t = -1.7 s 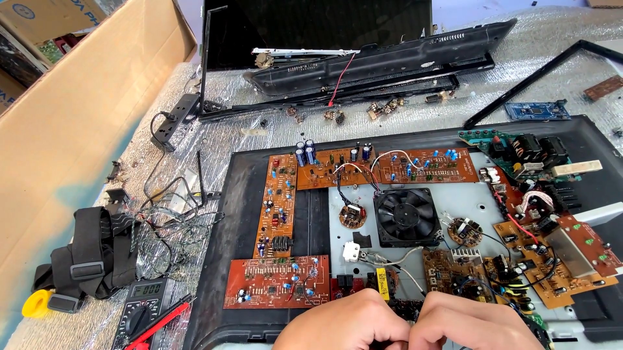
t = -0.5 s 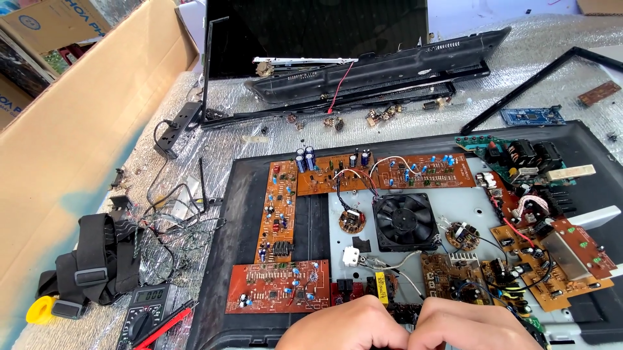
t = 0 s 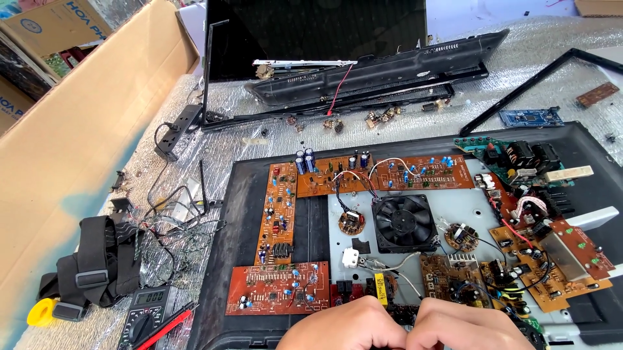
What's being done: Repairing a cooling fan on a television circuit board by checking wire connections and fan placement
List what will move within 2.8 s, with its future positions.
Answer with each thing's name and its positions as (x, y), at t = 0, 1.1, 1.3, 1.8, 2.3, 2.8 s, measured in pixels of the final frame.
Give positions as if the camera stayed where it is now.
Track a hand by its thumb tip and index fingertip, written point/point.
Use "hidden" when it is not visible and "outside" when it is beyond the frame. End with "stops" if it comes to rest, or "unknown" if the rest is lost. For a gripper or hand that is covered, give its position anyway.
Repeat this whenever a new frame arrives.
left hand: outside (380, 339)/(373, 334) (407, 337)/(369, 348) (401, 338)/outside (392, 339)/outside (395, 344)/outside

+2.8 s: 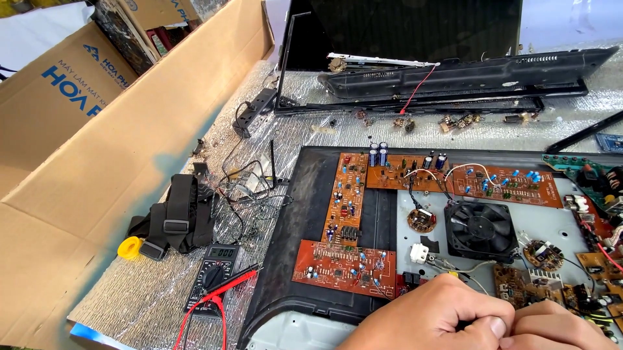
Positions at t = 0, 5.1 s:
left hand: (498, 322)/(473, 345) (482, 283)/(458, 306)
right hand: outside/(494, 346) (461, 314)/(463, 313)

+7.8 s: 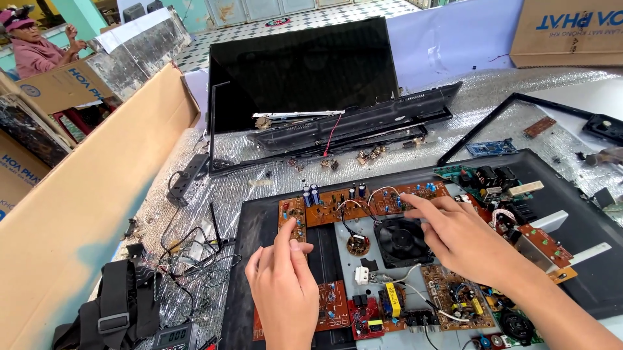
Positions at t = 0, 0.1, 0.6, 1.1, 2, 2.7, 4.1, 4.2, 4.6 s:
right hand: (424, 230)/(401, 194) (425, 232)/(404, 204) (417, 233)/(401, 205) (415, 230)/(400, 205) (409, 236)/(387, 214) (413, 233)/(394, 207) (400, 247)/(386, 202) (399, 260)/(382, 203) (408, 265)/(383, 204)

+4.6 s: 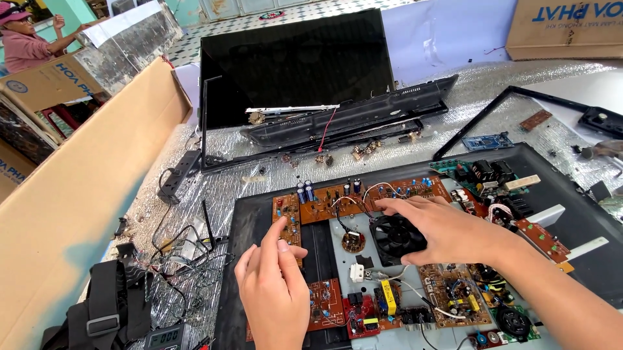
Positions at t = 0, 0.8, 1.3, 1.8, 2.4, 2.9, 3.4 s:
left hand: (281, 247)/(285, 221) (281, 248)/(285, 221) (292, 244)/(290, 222) (297, 245)/(303, 234) (299, 244)/(304, 235) (296, 247)/(303, 236) (301, 248)/(310, 239)
right hand: (402, 264)/(376, 202) (400, 265)/(378, 202) (439, 184)/(475, 205) (440, 245)/(435, 218) (408, 260)/(392, 195) (409, 262)/(385, 193) (411, 261)/(388, 192)

